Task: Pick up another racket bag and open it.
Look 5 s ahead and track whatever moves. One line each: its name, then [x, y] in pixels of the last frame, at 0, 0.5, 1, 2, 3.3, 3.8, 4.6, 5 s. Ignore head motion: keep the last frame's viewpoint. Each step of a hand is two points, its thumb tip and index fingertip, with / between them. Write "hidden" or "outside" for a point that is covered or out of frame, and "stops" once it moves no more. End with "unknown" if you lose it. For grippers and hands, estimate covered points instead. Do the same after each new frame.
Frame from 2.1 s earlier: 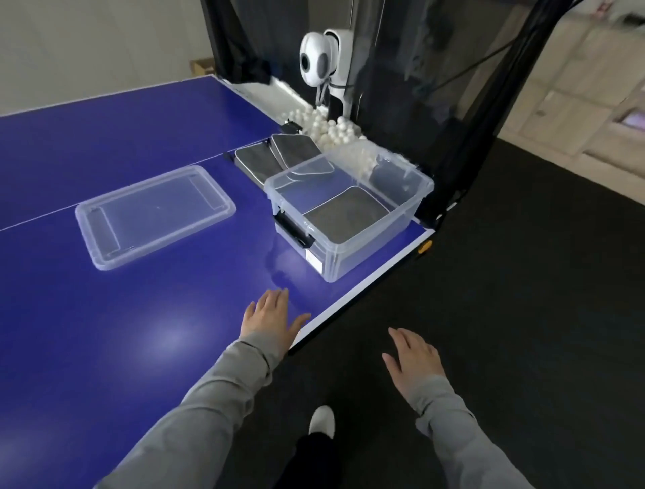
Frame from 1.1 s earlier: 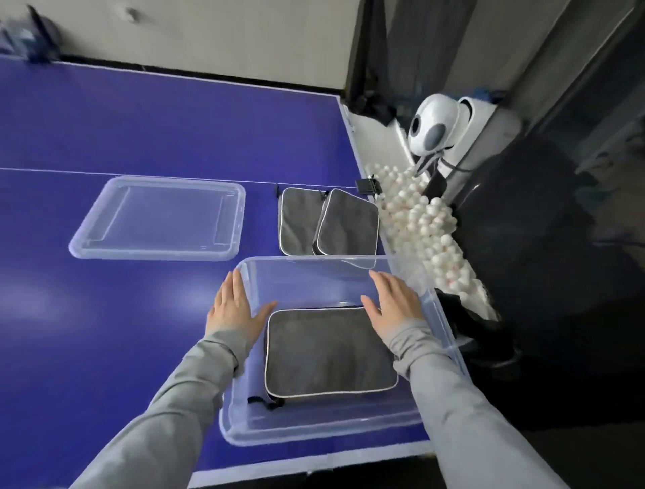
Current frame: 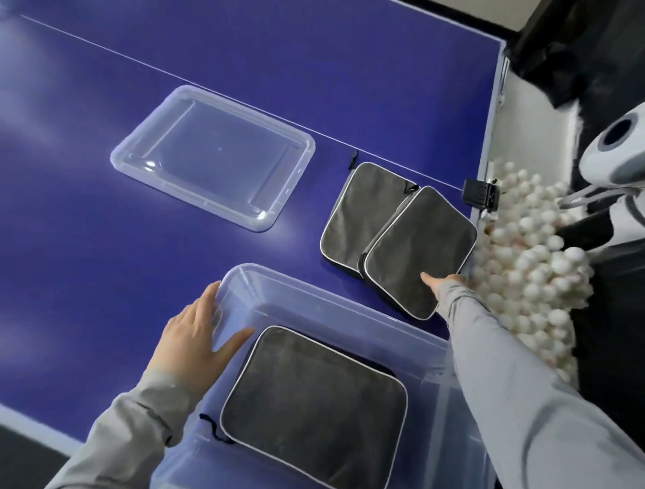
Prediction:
gray zippered racket bag: [420, 251] [424, 239] [420, 218] outside outside outside outside outside
left hand: [251, 332]/[220, 285] [252, 329]/[219, 281] [251, 319]/[217, 277] outside outside outside outside outside
right hand: [419, 272]/[450, 280] [424, 257]/[469, 266] [429, 244]/[481, 238] outside outside outside outside outside

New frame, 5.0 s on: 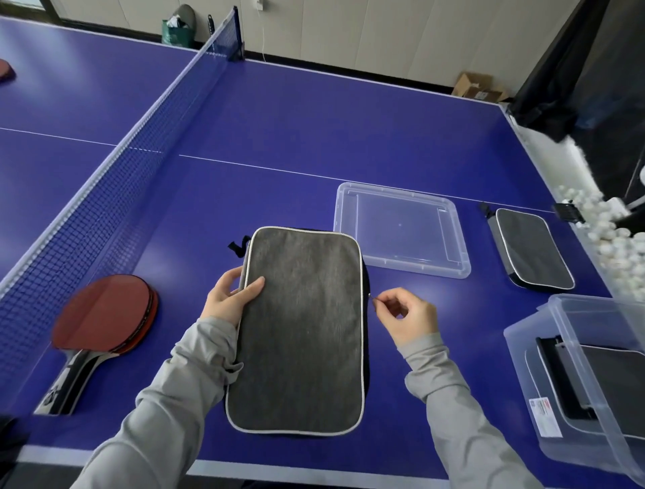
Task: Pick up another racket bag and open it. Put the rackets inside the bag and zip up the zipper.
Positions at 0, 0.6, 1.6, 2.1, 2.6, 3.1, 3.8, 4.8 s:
gray zippered racket bag: [300, 331] [288, 298] [305, 312] [336, 336] [340, 339] [339, 359] [334, 361] [332, 359]
left hand: [263, 277]/[256, 267] [234, 276]/[216, 283] [260, 287]/[245, 285] [301, 305]/[273, 289] [347, 327]/[335, 312] [250, 351]/[252, 330] [316, 392]/[299, 334] [220, 367]/[210, 340]
right hand: [377, 302]/[377, 304] [371, 345]/[374, 345] [392, 329]/[393, 323] [378, 325]/[375, 341] [352, 336]/[354, 342] [418, 350]/[417, 356] [363, 386]/[366, 347] [358, 373]/[369, 341]

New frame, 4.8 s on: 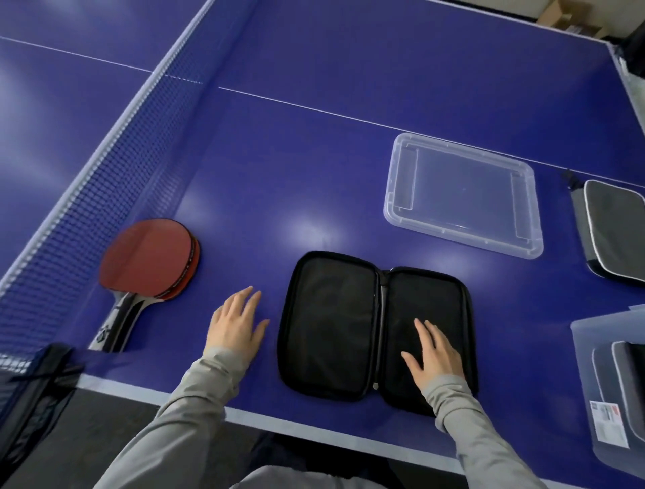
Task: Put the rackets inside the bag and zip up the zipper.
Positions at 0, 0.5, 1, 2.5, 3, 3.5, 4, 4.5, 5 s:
gray zippered racket bag: [378, 331] [378, 331] [378, 331] [378, 331] [378, 331] [378, 331] [378, 331] [378, 331] [390, 334]
stacked pair of red table tennis rackets: [146, 270] [146, 270] [144, 268] [483, 339] [506, 344] [527, 350] [547, 358] [621, 393] [621, 393]
left hand: [263, 326]/[253, 298] [150, 322]/[106, 306] [144, 324]/[125, 321] [425, 373]/[409, 371] [426, 373]/[411, 372] [434, 368]/[412, 366] [434, 374]/[410, 365] [317, 349]/[276, 339] [302, 355]/[299, 341]
right hand: [405, 349]/[419, 318] [399, 352]/[415, 324] [400, 354]/[417, 329] [463, 379]/[472, 348] [466, 386]/[470, 352] [466, 385]/[470, 352] [464, 386]/[469, 352] [466, 391]/[476, 357] [467, 395]/[480, 363]

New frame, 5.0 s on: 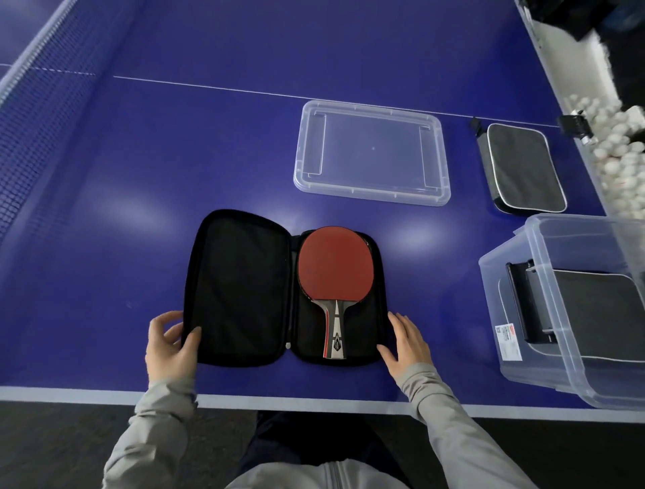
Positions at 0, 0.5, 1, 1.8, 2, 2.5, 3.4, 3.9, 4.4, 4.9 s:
gray zippered racket bag: [288, 292] [330, 284] [344, 288] [345, 299] [349, 299] [351, 291] [322, 240] [320, 237] [321, 251] [321, 268]
left hand: [198, 326]/[188, 312] [353, 344]/[341, 310] [306, 305]/[286, 290] [327, 281]/[300, 279] [332, 280]/[309, 275] [332, 274]/[308, 264] [308, 236]/[278, 253] [303, 231]/[276, 244] [292, 239]/[270, 236] [289, 256]/[276, 231]
right hand: [380, 341]/[392, 309] [362, 284]/[362, 295] [378, 295]/[389, 293] [381, 304]/[384, 294] [386, 304]/[390, 292] [390, 288]/[393, 272] [343, 312]/[357, 315] [375, 314]/[375, 322] [417, 285]/[424, 287] [395, 255]/[398, 254]

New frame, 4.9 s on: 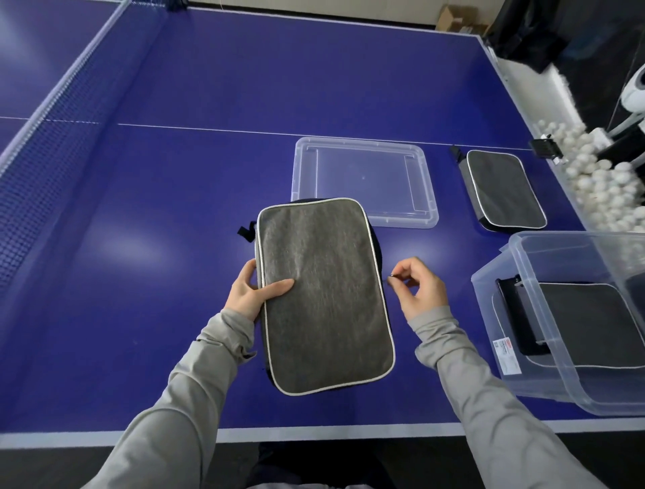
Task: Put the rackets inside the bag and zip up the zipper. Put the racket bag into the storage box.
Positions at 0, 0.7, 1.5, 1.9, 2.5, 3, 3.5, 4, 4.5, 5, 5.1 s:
gray zippered racket bag: [322, 294] [310, 311] [307, 320] [305, 295] [363, 301] [570, 260] outside outside outside [617, 318] [609, 317]
left hand: [293, 285]/[278, 261] [300, 303]/[295, 259] [308, 303]/[314, 259] [282, 284]/[276, 255] [331, 276]/[322, 258] [500, 265]/[484, 249] outside [627, 286]/[609, 248] [620, 309]/[566, 284] [563, 322]/[523, 300] [558, 321]/[516, 299]
right hand: [392, 278]/[394, 277] [389, 243]/[390, 240] [355, 237]/[354, 232] [358, 270]/[377, 248] [395, 292]/[405, 273] outside outside outside outside outside outside

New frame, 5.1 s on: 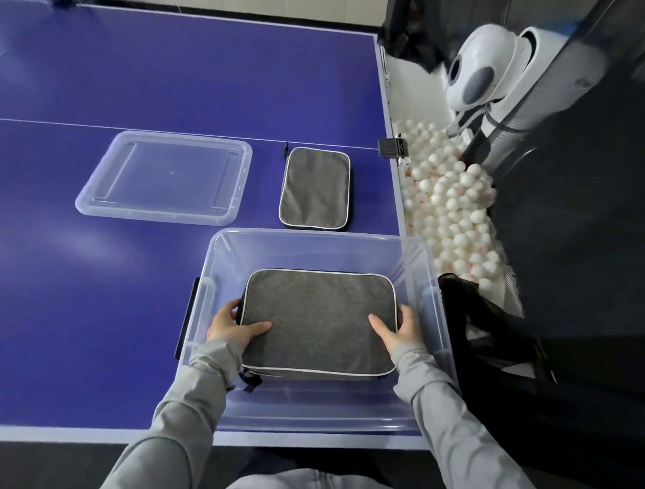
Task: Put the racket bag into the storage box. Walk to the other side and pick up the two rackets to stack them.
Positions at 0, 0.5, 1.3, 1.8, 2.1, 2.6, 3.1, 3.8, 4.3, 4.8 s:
left hand: [270, 324]/[246, 300] [278, 337]/[250, 307] [283, 309]/[260, 271] [122, 351]/[87, 326] [15, 483]/outside outside outside outside outside outside
right hand: [369, 318]/[386, 306] [357, 332]/[387, 311] [345, 316]/[367, 281] [194, 336]/[198, 295] [32, 442]/[25, 399] outside outside outside outside outside

